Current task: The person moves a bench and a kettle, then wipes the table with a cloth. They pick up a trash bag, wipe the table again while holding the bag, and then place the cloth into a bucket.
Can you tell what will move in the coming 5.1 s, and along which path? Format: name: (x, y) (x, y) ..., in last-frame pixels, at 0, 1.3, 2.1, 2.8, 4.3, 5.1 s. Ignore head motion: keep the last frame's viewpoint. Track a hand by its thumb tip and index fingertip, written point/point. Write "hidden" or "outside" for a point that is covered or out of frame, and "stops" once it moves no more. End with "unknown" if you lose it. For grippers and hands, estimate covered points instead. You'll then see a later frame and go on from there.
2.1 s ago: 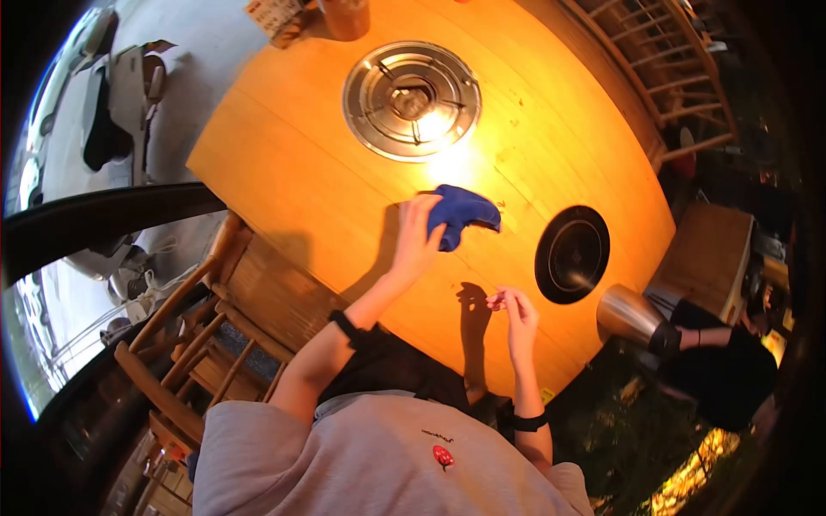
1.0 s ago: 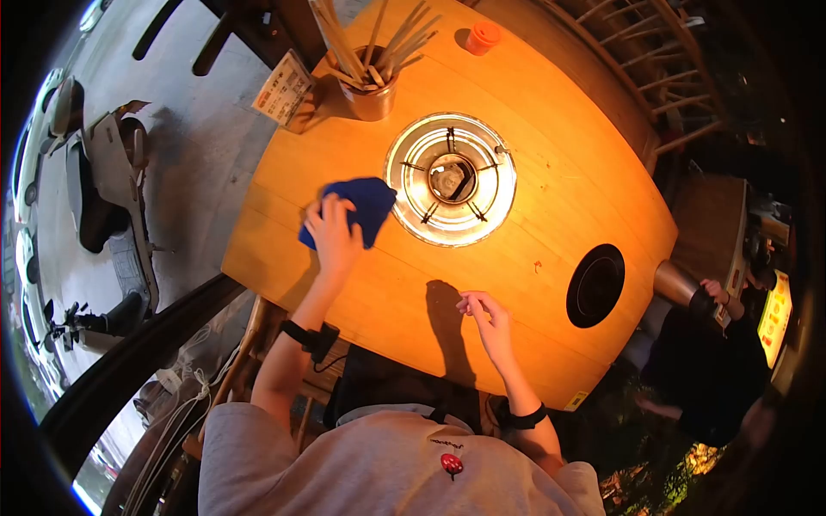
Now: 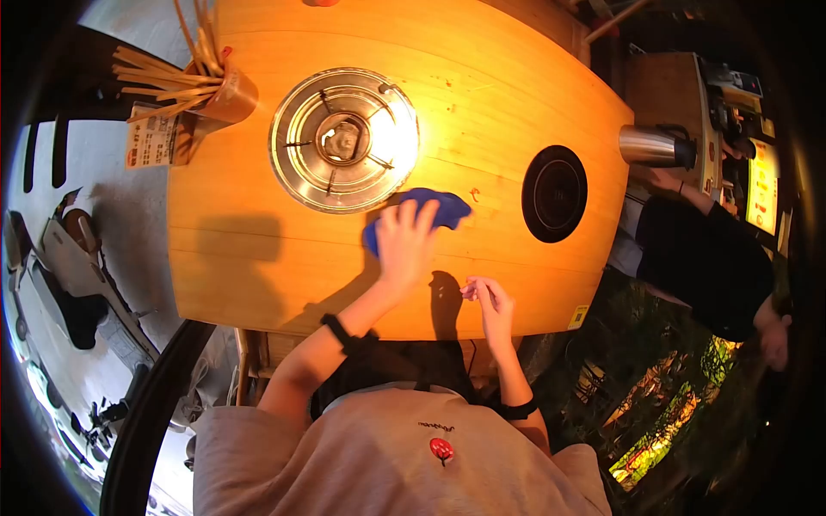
blue cloth: (419, 215) (388, 255) (357, 276) (287, 252) (242, 138) (257, 223)
cup of chopsticks: (225, 94) (225, 94) (225, 94) (222, 84) (194, 236) (206, 161)
left hand: (432, 230)/(429, 204) (389, 262)/(374, 253) (296, 299)/(296, 280) (228, 94)/(181, 75) (200, 264)/(184, 254) (197, 211)/(176, 200)
right hand: (477, 281)/(467, 279) (563, 283)/(553, 282) (364, 301)/(353, 273) (293, 282)/(280, 248) (241, 159)/(228, 120) (256, 235)/(230, 202)

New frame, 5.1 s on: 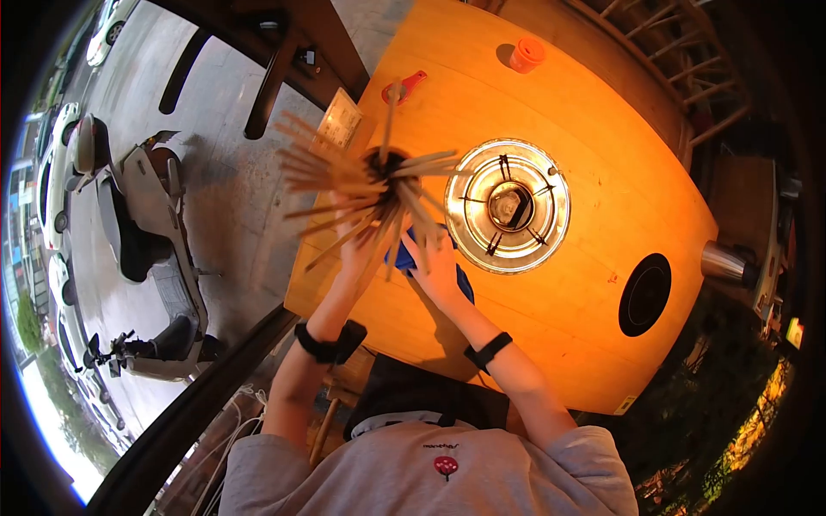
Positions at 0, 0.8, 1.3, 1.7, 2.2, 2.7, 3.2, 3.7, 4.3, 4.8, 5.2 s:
blue cloth: (419, 255) (423, 268) (415, 255) (418, 253) (450, 287) (561, 335) (611, 357) (580, 389) (655, 343) (615, 394) (658, 353)
cup of chopsticks: (385, 178) (417, 145) stops
small menu sign stand: (338, 123) (338, 123) (325, 198) (345, 142) (350, 147) (350, 147) (350, 147) (350, 147) hidden hidden hidden
left hand: (378, 228)/(353, 206) (386, 181)/(343, 163) (330, 215)/(327, 236) (337, 171)/(342, 182) (341, 177)/(333, 164) (451, 298)/(457, 285) (523, 368)/(534, 335) (516, 376)/(532, 339) (516, 375)/(533, 339) (585, 400)/(584, 375) (593, 394)/(594, 376)
right hand: (410, 264)/(402, 228) (424, 286)/(413, 254) (417, 275)/(416, 238) (421, 273)/(415, 237) (453, 301)/(452, 271) (551, 350)/(574, 327) (599, 360)/(617, 347) (571, 396)/(574, 386) (643, 350)/(658, 335) (609, 403)/(610, 401) (654, 356)/(657, 352)

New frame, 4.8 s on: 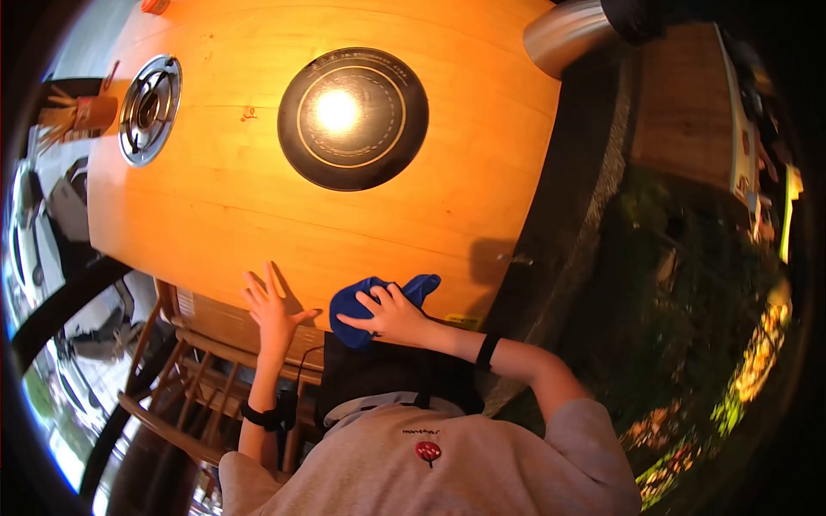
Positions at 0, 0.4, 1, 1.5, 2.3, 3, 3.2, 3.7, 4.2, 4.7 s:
blue cloth: (369, 306) (452, 221) (367, 318) (426, 318) (393, 316) (398, 154) (340, 147) (204, 156) (358, 97) (327, 116)
left hand: (313, 313)/(260, 264) (356, 308)/(306, 270) (371, 318)/(350, 306) (439, 303)/(405, 312) (384, 314)/(353, 316) (417, 137)/(394, 103) (330, 156)/(314, 117) (193, 141)/(165, 157) (363, 96)/(345, 67) (319, 109)/(298, 88)
right hand: (370, 324)/(342, 316) (450, 229)/(427, 213) (404, 342)/(381, 317) (592, 208)/(583, 197) (640, 172)/(632, 167) (583, 145)/(575, 144) (569, 138)/(560, 137) (556, 129)/(548, 130) (550, 133)/(542, 133) (571, 150)/(564, 150)

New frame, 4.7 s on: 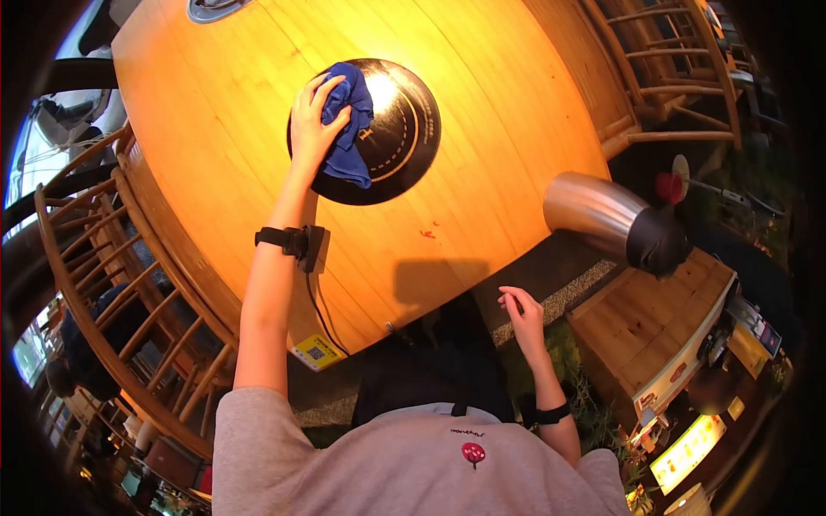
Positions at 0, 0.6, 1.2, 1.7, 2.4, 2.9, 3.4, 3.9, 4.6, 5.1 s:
blue cloth: (345, 123) (477, 278) (508, 323) (575, 335) (657, 236) (662, 195) (671, 158) (678, 87) (629, 64) outside
steel kettle with black lid: (613, 221) (613, 221) (613, 221) (613, 221) (597, 244) (479, 309) (360, 307) (356, 306) (365, 292) (365, 292)
left hand: (345, 110)/(343, 81) (472, 270)/(484, 255) (502, 330)/(514, 322) (582, 360)/(590, 344) (674, 279)/(671, 282) (557, 367)/(556, 379) (408, 373)/(403, 384) (439, 345)/(412, 385) (632, 74)/(612, 79) (648, 25)/(639, 32)
right hand: (508, 295)/(503, 290) (550, 345)/(546, 340) (559, 351)/(556, 344) (583, 322)/(567, 309) (669, 234)/(655, 222) (674, 188)/(658, 175) (683, 140)/(659, 133) (689, 72)/(652, 63) (633, 49)/(601, 26) outside

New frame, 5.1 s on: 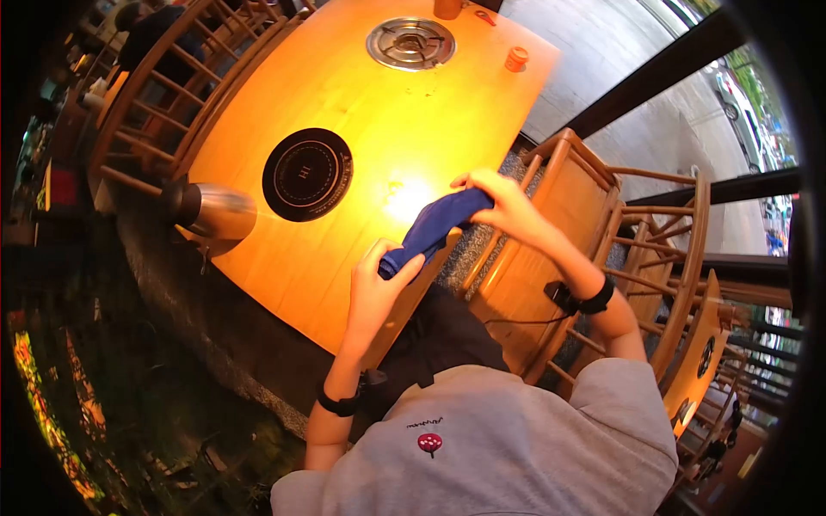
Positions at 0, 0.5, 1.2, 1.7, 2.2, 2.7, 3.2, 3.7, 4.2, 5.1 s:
blue cloth: (435, 227) (505, 129) (550, 37) (510, 57) (515, 38) (498, 52) (477, 41) (479, 56) (475, 84) (526, 62)
small orange container: (516, 59) (516, 59) (516, 59) (501, 56) (472, 60) (477, 62) (470, 82) (462, 86) (463, 78) (489, 18)
left hand: (416, 259)/(403, 257) (486, 141)/(474, 134) (533, 56)/(509, 31) (515, 56)/(494, 38) (487, 60)/(461, 44) (491, 64)/(465, 47) (484, 84)/(454, 70) (476, 88)/(445, 75) (478, 83)/(447, 67) (494, 28)/(482, 10)
right hand: (464, 215)/(468, 191) (519, 115)/(514, 104) (548, 40)/(549, 34) (515, 66)/(503, 49) (508, 42)/(505, 26) (485, 58)/(475, 41) (461, 47)/(453, 31) (470, 61)/(461, 42) (470, 91)/(455, 74) (528, 68)/(521, 50)

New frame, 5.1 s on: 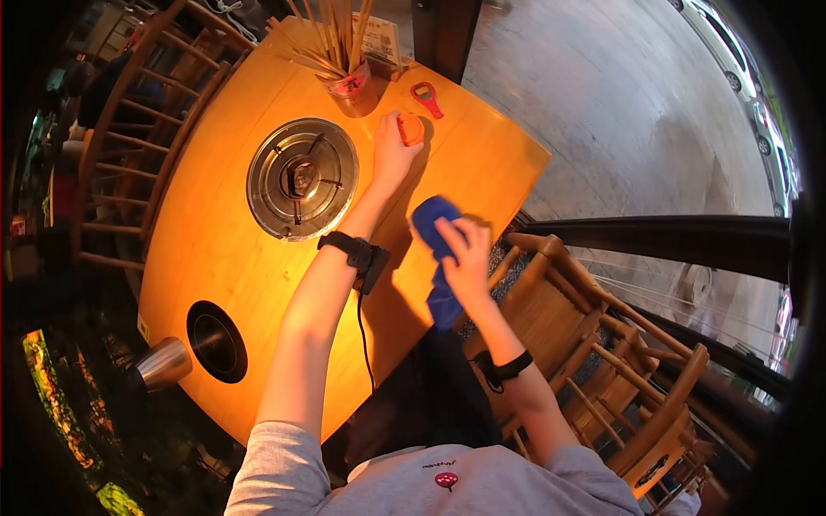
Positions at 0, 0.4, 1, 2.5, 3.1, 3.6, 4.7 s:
blue cloth: (443, 252) (449, 212) (407, 131) (410, 228) (357, 193) (330, 256) (323, 281)
small orange container: (409, 129) (407, 127) (328, 193) (390, 131) stops
left hand: (420, 143)/(400, 110) (404, 150)/(372, 110) (340, 203)/(313, 176) (378, 154)/(354, 125) (264, 245)/(259, 239) (265, 242)/(266, 231) (268, 254)/(267, 233)
right hand: (448, 255)/(438, 227) (443, 223)/(440, 192) (388, 126)/(389, 100) (400, 236)/(390, 200) (352, 196)/(344, 169) (327, 258)/(317, 231) (316, 279)/(300, 255)

